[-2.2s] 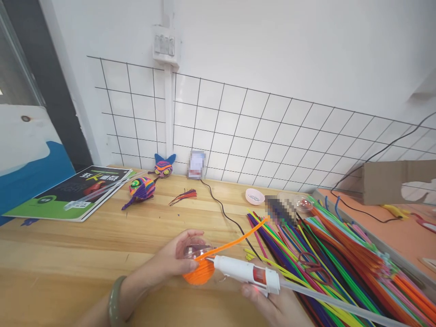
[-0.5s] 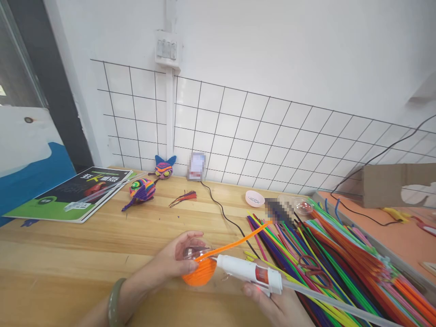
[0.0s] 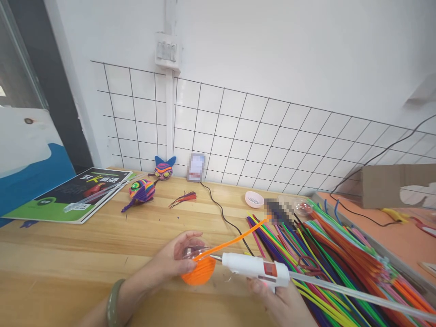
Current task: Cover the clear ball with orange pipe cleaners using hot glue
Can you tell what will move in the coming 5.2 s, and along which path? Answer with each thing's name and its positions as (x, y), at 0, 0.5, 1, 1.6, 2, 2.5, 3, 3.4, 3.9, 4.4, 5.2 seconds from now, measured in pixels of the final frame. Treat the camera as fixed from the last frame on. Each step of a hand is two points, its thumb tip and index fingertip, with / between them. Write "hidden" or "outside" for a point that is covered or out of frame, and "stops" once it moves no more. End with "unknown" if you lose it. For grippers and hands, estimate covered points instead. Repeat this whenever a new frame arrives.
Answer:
clear ball wrapped in orange pipe cleaner: (198, 265) (192, 247) (205, 273) (210, 290) (210, 293) (211, 291) (211, 289) (211, 288) (214, 283) (214, 281) (210, 285)
white hot glue gun: (256, 270) (223, 294) (230, 308) stops
left hand: (195, 262)/(202, 235) (190, 242)/(190, 223) (201, 276)/(207, 240) (201, 293)/(216, 251) (198, 295)/(216, 254) (200, 292)/(216, 251) (197, 288)/(214, 249) (197, 286)/(214, 247) (198, 290)/(211, 247) (203, 285)/(211, 245) (212, 283)/(212, 256)
right hand: (249, 276)/(246, 276) (225, 289)/(235, 307) (253, 280)/(252, 290) (245, 293)/(233, 284) (237, 294)/(232, 284) (242, 289)/(231, 282) (239, 285)/(227, 278) (232, 313)/(228, 278) (218, 321)/(231, 269) (222, 300)/(231, 264) (227, 290)/(210, 278)

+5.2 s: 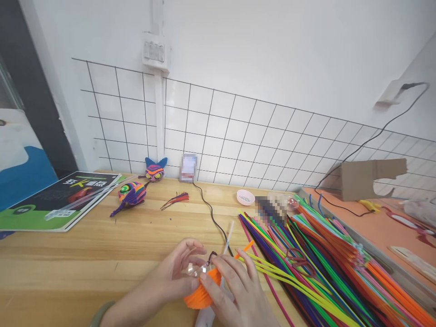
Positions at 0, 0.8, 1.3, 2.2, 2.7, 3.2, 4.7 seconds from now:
clear ball wrapped in orange pipe cleaner: (202, 282) (198, 277) (201, 281) (200, 273) (190, 257) (186, 250) (190, 257)
white hot glue gun: (207, 314) (207, 314) (207, 314) (207, 314) (214, 301) (213, 284) (238, 264)
left hand: (203, 280)/(203, 255) (200, 267)/(199, 250) (201, 278)/(203, 253) (196, 272)/(200, 243) (186, 246)/(191, 232) (183, 238)/(186, 227) (188, 247)/(189, 229)
right hand: (219, 286)/(202, 276) (213, 294)/(210, 278) (217, 284)/(216, 269) (220, 282)/(217, 255) (223, 296)/(228, 299) (227, 301)/(227, 297) (231, 277)/(222, 256)

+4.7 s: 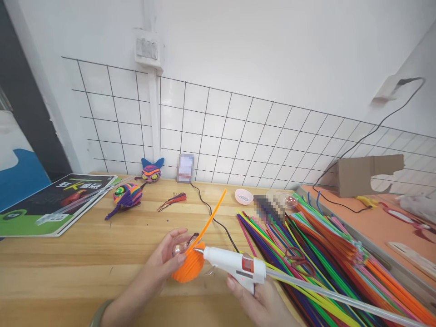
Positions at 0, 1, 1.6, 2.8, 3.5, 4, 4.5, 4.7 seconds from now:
clear ball wrapped in orange pipe cleaner: (187, 260) (188, 260) (188, 260) (188, 259) (188, 258) (185, 255) (181, 247) (184, 255)
white hot glue gun: (236, 266) (236, 267) (236, 267) (236, 266) (237, 264) (224, 282) (212, 299) (212, 308)
left hand: (184, 249)/(186, 231) (185, 253)/(187, 233) (185, 254)/(186, 232) (185, 254)/(185, 232) (184, 253)/(185, 232) (182, 246)/(182, 229) (178, 237)/(178, 223) (182, 245)/(182, 228)
right hand: (228, 280)/(219, 258) (227, 279)/(218, 265) (230, 279)/(224, 276) (229, 278)/(222, 272) (229, 274)/(220, 262) unknown

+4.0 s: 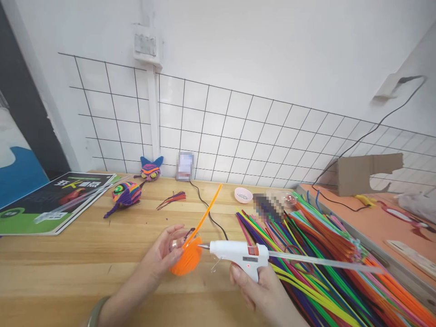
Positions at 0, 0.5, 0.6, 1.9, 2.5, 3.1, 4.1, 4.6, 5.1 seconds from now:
clear ball wrapped in orange pipe cleaner: (185, 253) (180, 245) (184, 253) (198, 286) (198, 286) (198, 283) (203, 280) stops
white hot glue gun: (223, 280) (211, 297) (211, 305) (220, 306) stops
left hand: (181, 244)/(181, 227) (177, 236)/(177, 221) (181, 244)/(182, 226) (192, 278)/(202, 251) (190, 277)/(202, 250) (188, 263)/(199, 237) (203, 286)/(197, 235) (196, 267)/(197, 235) (196, 276)/(199, 236)

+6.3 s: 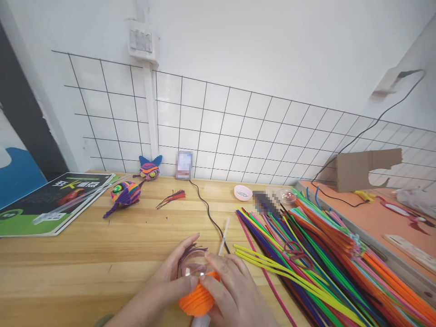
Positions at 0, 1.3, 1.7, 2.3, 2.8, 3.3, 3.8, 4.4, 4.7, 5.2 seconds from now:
clear ball wrapped in orange pipe cleaner: (198, 287) (184, 261) (181, 257) (176, 259) (176, 270) (178, 273) (179, 276) stops
white hot glue gun: (201, 321) (209, 303) (210, 294) (235, 272) (240, 266) stops
left hand: (198, 272)/(199, 236) (175, 243)/(183, 224) (171, 238)/(178, 222) (168, 243)/(178, 217) (167, 255)/(186, 224) (169, 259)/(188, 228) (170, 260)/(190, 229) stops
right hand: (215, 284)/(202, 279) (220, 300)/(230, 305) (222, 309)/(223, 303) (240, 293)/(227, 280) (239, 281)/(228, 281) (238, 278)/(233, 285) (237, 280)/(229, 287) (237, 280)/(227, 279) stops

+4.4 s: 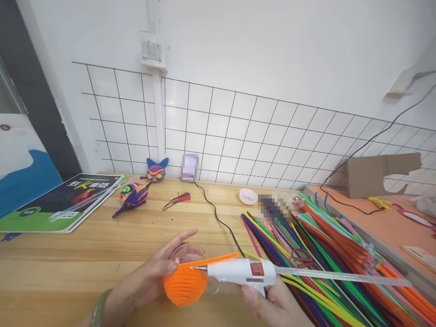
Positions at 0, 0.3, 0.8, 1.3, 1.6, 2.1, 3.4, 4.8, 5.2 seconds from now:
clear ball wrapped in orange pipe cleaner: (185, 278) (185, 279) (185, 279) (185, 278) (184, 279) (184, 279) (183, 263) (196, 285) (196, 285)
white hot glue gun: (243, 272) (243, 273) (243, 272) (244, 272) (244, 273) (245, 273) (220, 305) (224, 307) (224, 307)
left hand: (178, 263)/(197, 233) (178, 263)/(197, 233) (176, 262)/(197, 232) (176, 263)/(196, 233) (174, 264)/(196, 234) (174, 263)/(196, 234) (175, 251)/(185, 219) (187, 275)/(202, 235) (185, 275)/(202, 236)
right hand: (243, 284)/(232, 283) (243, 285)/(233, 282) (244, 285)/(235, 283) (245, 285)/(234, 286) (245, 286)/(235, 283) (246, 286)/(239, 287) (224, 307)/(227, 308) (236, 282)/(227, 285) (232, 289)/(216, 282)

